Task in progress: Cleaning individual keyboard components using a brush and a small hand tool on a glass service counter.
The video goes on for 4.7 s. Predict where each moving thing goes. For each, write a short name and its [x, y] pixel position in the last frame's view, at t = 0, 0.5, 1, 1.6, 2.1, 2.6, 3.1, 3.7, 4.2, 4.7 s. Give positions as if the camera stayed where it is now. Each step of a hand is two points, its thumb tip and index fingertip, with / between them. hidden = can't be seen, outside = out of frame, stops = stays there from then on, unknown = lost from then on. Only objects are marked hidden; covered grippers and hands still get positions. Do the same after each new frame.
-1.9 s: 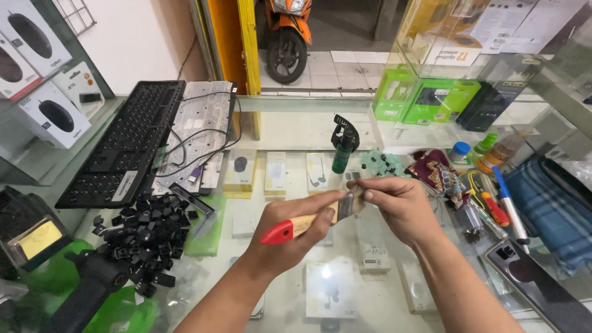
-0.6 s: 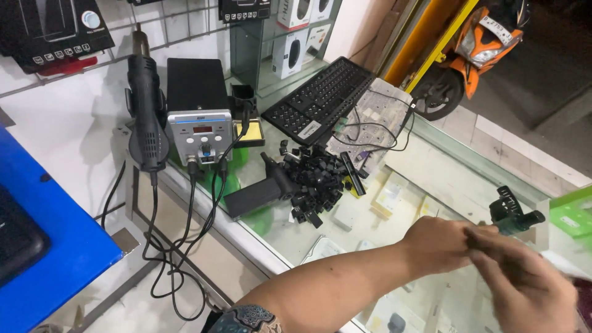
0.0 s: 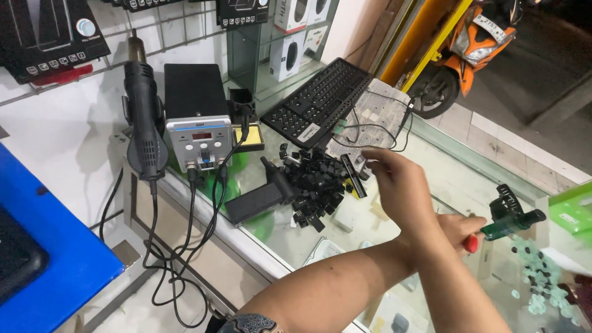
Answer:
paintbrush with red-tipped wooden handle: [474, 241] [467, 231] [471, 231] [471, 233] [476, 236] [476, 239] [509, 269] [518, 278] [513, 276] [513, 274]
maroon patterned cloth: [583, 298] [583, 298] outside outside outside stops
black keycap: hidden hidden hidden hidden hidden outside [531, 277] stops
left hand: [486, 245]/[475, 232] [478, 235]/[486, 218] [487, 235]/[487, 221] [486, 235]/[489, 224] [492, 239]/[491, 226] [494, 241]/[498, 230] [531, 270]/[544, 271] [548, 285]/[562, 283] [544, 284]/[555, 280] [540, 280]/[553, 278]
right hand: [375, 166]/[362, 151] outside/[555, 330] outside outside outside outside [537, 284]/[536, 269] [534, 290]/[539, 266] stops

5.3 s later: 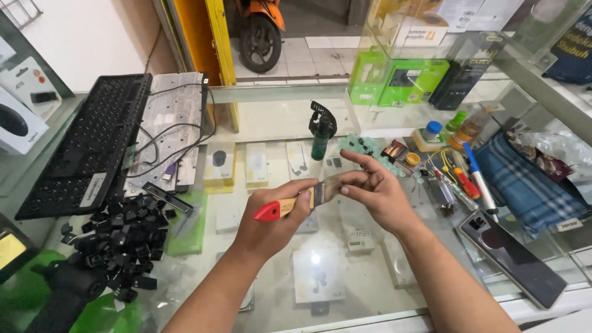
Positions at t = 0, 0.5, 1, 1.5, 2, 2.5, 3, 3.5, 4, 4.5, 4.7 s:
paintbrush with red-tipped wooden handle: [296, 201] [287, 200] [308, 214] [310, 217] [311, 220] [314, 218] [315, 218] [310, 217] [300, 212] [293, 196] [289, 196]
black keycap: [341, 187] [337, 184] [345, 186] [340, 178] [346, 177] [339, 179] [343, 177] [348, 179] [348, 181] [344, 185] [342, 174]
left hand: [303, 194]/[318, 186] [295, 190]/[309, 176] [320, 206]/[330, 190] [321, 207]/[333, 190] [326, 210]/[329, 201] [328, 211]/[336, 194] [329, 212]/[336, 197] [326, 209]/[332, 182] [318, 204]/[327, 184] [302, 190]/[312, 180] [297, 190]/[307, 174]
right hand: [343, 192]/[343, 153] [338, 192]/[334, 178] [345, 192]/[351, 146] [348, 181]/[343, 168] [349, 180]/[345, 165] [346, 178]/[339, 169] [349, 176]/[344, 166] [353, 174]/[346, 168] [345, 181]/[342, 172] [347, 183]/[344, 172] [352, 177]/[345, 165]

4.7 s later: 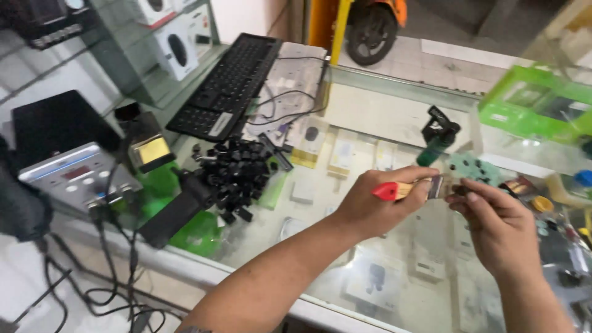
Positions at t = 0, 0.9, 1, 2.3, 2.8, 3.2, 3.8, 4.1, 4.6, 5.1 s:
paintbrush with red-tipped wooden handle: [409, 190] [420, 205] [410, 186] [390, 175] [381, 171] [379, 172] [379, 173] [382, 175] [390, 185] [416, 206]
black keycap: [459, 191] [460, 209] [452, 202] hidden hidden hidden hidden hidden hidden hidden
black keycap: hidden hidden hidden hidden hidden hidden hidden [558, 230] [462, 187] [450, 193]
small clear plastic box: [584, 254] [584, 254] [584, 254] [584, 254] [584, 254] [567, 233] [544, 205] [551, 207] stops
left hand: [424, 187]/[434, 175] [435, 205]/[449, 199] [422, 184]/[433, 175] [391, 175]/[395, 170] [392, 170]/[398, 156] [392, 170]/[398, 157] [392, 170]/[399, 158] [395, 171]/[402, 161] [406, 180]/[420, 175] [433, 207]/[446, 196]
right hand: [470, 197]/[465, 183] [461, 211]/[461, 180] [460, 206]/[460, 181] [232, 181]/[222, 174] [382, 240]/[380, 220] [560, 213]/[559, 199] [537, 198]/[547, 186] [562, 237]/[558, 230] [464, 192]/[468, 176] [448, 197]/[463, 168]

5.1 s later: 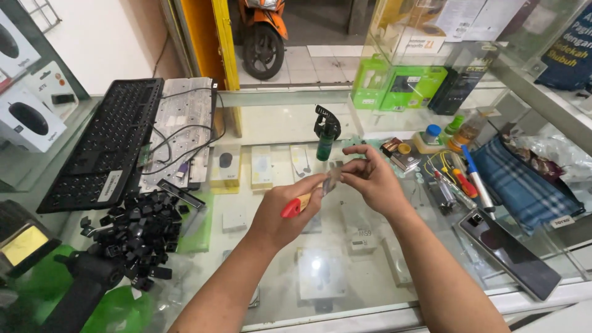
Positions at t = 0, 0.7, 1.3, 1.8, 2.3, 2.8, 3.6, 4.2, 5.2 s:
paintbrush with red-tipped wooden handle: [307, 197] [308, 200] [304, 198] [311, 201] [300, 195] [307, 198] [305, 192] [299, 192] [281, 172]
black keycap: [339, 174] [337, 175] [340, 171] [339, 173] [344, 169] [337, 173] [346, 170] [341, 170] [319, 178]
left hand: [319, 193]/[327, 179] [324, 191]/[329, 185] [318, 189]/[321, 179] [326, 191]/[331, 177] [310, 186]/[318, 177] [319, 188]/[324, 171] [317, 184]/[326, 168] [311, 182]/[316, 162] [286, 166]/[285, 148]
right hand: [339, 178]/[342, 151] [340, 180]/[337, 156] [344, 175]/[337, 157] [337, 182]/[338, 165] [343, 175]/[342, 154] [341, 171]/[334, 162] [345, 172]/[342, 150] [347, 171]/[353, 142] [325, 173]/[317, 167]

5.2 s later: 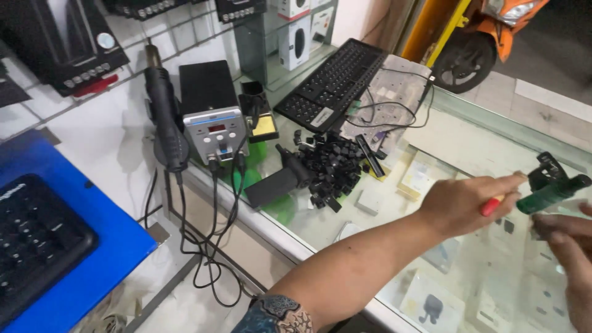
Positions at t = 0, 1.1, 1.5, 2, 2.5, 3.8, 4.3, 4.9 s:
paintbrush with red-tipped wooden handle: [500, 198] [477, 189] [476, 188] [476, 190] [477, 192] [480, 194] stops
tiny black key part: hidden hidden hidden hidden hidden [553, 255] [522, 252] [522, 252]
left hand: [514, 197]/[524, 179] [493, 187]/[501, 175] [492, 187]/[501, 178] [492, 187]/[499, 179] [495, 190]/[500, 180] [499, 192]/[504, 182] stops
right hand: [554, 231]/[543, 219] [570, 225]/[569, 209] outside/[579, 223] outside outside [551, 259]/[539, 250] outside [541, 259]/[537, 256]

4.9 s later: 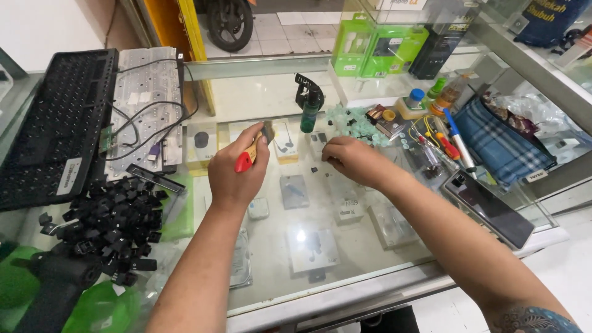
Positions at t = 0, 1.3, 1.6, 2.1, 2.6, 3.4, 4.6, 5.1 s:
tiny black key part: hidden hidden hidden hidden hidden [341, 165] [337, 192] [318, 201]
right hand: [330, 161]/[327, 161] [376, 144]/[373, 141] [374, 140]/[368, 137] [373, 132]/[370, 125] [376, 139]/[373, 132] [338, 178]/[334, 171] [330, 198]/[323, 194] [378, 136]/[377, 136]

